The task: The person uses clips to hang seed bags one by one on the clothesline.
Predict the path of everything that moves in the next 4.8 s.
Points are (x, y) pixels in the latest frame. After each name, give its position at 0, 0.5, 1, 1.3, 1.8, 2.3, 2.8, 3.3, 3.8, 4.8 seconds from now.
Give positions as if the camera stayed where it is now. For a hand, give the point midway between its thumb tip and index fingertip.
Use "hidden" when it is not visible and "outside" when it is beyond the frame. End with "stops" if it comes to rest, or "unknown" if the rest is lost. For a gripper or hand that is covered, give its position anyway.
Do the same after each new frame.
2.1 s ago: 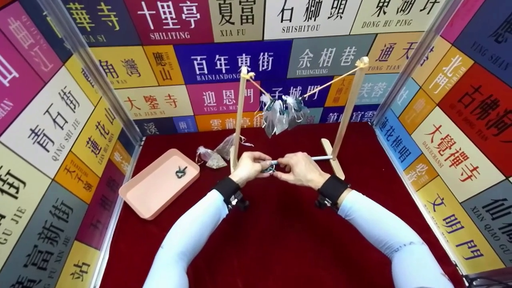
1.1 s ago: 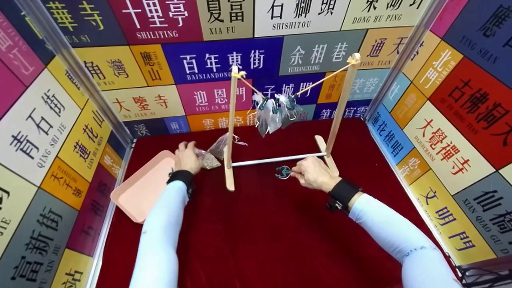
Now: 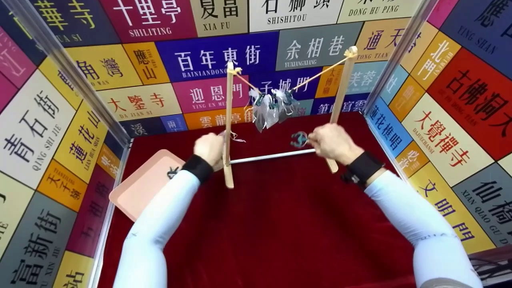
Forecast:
dark green clip: (300, 139) (304, 95) (311, 83) (313, 83) (315, 76) (305, 89) (299, 87) (296, 98) stops
mesh bag of pale seeds: (218, 162) (282, 154) (307, 129) (308, 114) (304, 109) (303, 109) (297, 109) (301, 115) (298, 111) (298, 111)
left hand: (226, 144) (290, 144) (314, 105) (312, 93) (306, 87) (302, 83) (299, 85) (304, 90) (257, 138) (180, 171)
right hand: (317, 141) (329, 96) (338, 79) (335, 76) (339, 66) (323, 79) (311, 91) (316, 112) (317, 135) (311, 150)

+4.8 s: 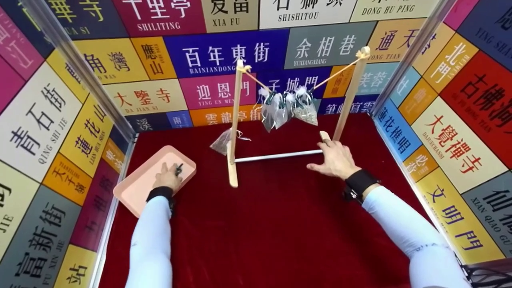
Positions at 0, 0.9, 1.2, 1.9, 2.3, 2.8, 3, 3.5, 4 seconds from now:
dark green clip: (178, 170) (174, 170) (214, 163) (288, 188) (304, 186) (307, 185) (303, 183) (302, 185) (297, 183)
left hand: (184, 168) (185, 172) (224, 167) (277, 188) (229, 157) (233, 158) (234, 158) (235, 158) (238, 157)
right hand: (318, 151) (314, 165) (299, 171) (303, 188) (317, 188) (317, 185) (315, 183) (316, 185) (310, 182)

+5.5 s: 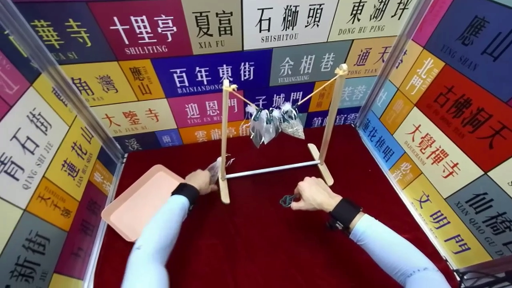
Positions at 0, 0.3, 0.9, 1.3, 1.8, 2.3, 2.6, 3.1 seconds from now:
dark green clip: (287, 201) (284, 198) (286, 194) (280, 188) (267, 116) (254, 101) (254, 103) hidden
mesh bag of reddish seeds: (214, 169) (218, 166) (210, 168) (206, 159) (234, 139) (241, 119) (241, 113) hidden
left hand: (218, 183) (222, 167) (214, 168) (213, 155) (241, 135) (243, 118) (243, 111) unknown
right hand: (301, 199) (301, 198) (300, 196) (295, 188) (285, 121) (266, 102) (268, 101) unknown

